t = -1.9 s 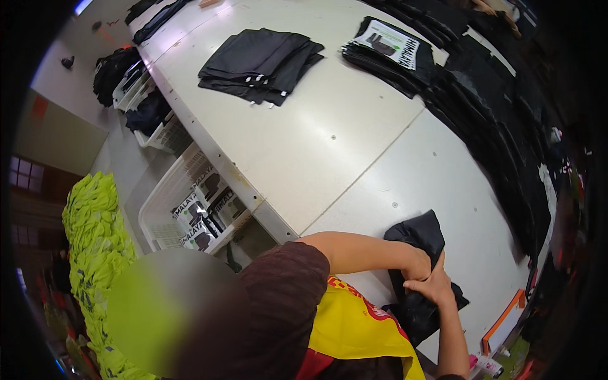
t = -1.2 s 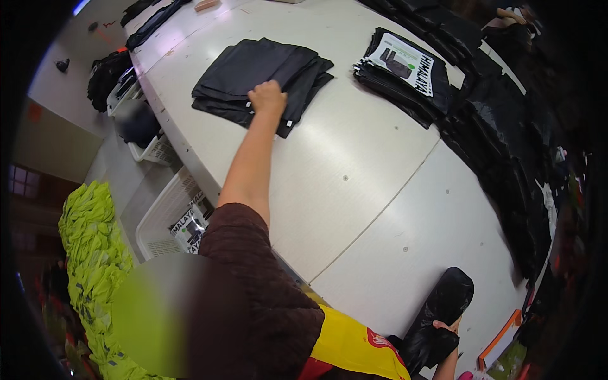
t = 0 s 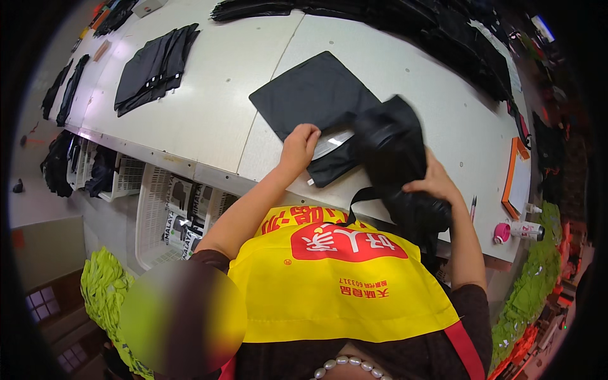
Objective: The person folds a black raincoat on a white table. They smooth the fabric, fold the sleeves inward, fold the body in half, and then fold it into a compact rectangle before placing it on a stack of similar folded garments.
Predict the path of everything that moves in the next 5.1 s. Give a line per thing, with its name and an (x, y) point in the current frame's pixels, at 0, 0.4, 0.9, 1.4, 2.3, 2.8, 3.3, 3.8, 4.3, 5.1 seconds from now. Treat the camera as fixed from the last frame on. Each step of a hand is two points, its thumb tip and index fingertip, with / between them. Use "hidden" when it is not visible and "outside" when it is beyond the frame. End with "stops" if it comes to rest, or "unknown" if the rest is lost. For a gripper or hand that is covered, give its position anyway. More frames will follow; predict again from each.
folded black raincoat: (401, 166) (382, 170) (369, 178) (375, 171) (365, 152) (390, 135) (388, 127) (364, 121) (359, 130) (363, 149)
black fabric storage pouch: (313, 109) (333, 88) (356, 74) (384, 70) (383, 93) (402, 103) (418, 114) (379, 92) (371, 88) (377, 93)
left hand: (318, 135)/(316, 132) (316, 142)/(316, 138) (327, 160)/(329, 142) (329, 127)/(320, 99) (330, 159)/(332, 149) (385, 167)/(381, 173) (365, 153)/(367, 149) (351, 164)/(345, 174) (336, 108)/(340, 99) (346, 117)/(336, 115)
right hand: (405, 188)/(411, 141) (376, 176)/(384, 129) (363, 162)/(383, 130) (380, 139)/(375, 124) (380, 117)/(378, 122) (415, 105)/(407, 108) (374, 162)/(404, 122) (364, 137)/(360, 116) (364, 149)/(354, 131) (341, 139)/(351, 126)

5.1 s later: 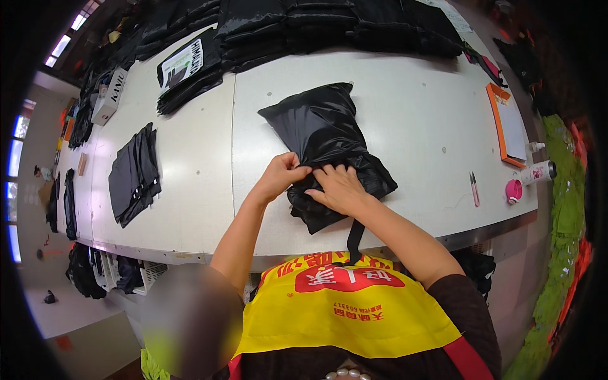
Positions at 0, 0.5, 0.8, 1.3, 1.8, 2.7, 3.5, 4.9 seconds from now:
folded black raincoat: (337, 190) (341, 186) (341, 183) (348, 178) (353, 175) (341, 179) (343, 198) (329, 200)
black fabric storage pouch: (321, 138) (313, 132) (316, 129) (315, 123) (314, 124) (291, 139) (326, 147) (329, 156)
left hand: (308, 169)/(297, 172) (308, 167)/(313, 152) (327, 155)/(328, 149) (336, 149)/(339, 145) (344, 150)/(344, 144) (333, 159)/(334, 150) (300, 191)/(294, 154) (289, 204)/(291, 196)
right hand: (312, 191)/(318, 172) (319, 173)/(324, 168) (316, 166)/(323, 151) (307, 134)/(310, 111) (307, 123)/(310, 103) (292, 147)/(291, 125) (327, 180)/(352, 168) (332, 219)/(307, 197)

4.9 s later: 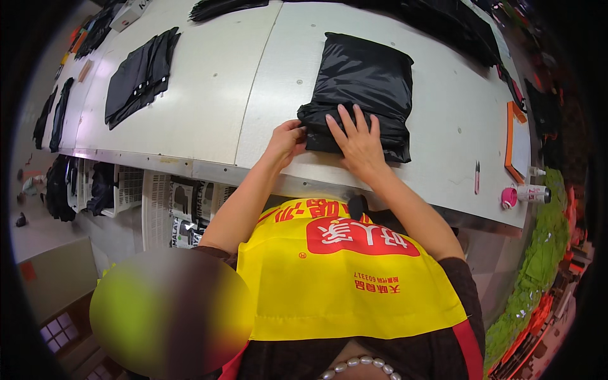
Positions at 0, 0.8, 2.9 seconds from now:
black fabric storage pouch: (361, 90) (352, 72) (349, 85)
left hand: (303, 127)/(306, 121) (334, 115)/(333, 124) (299, 142)/(301, 138)
right hand: (346, 151)/(333, 115) (328, 102)/(340, 93) (324, 126)/(311, 116)

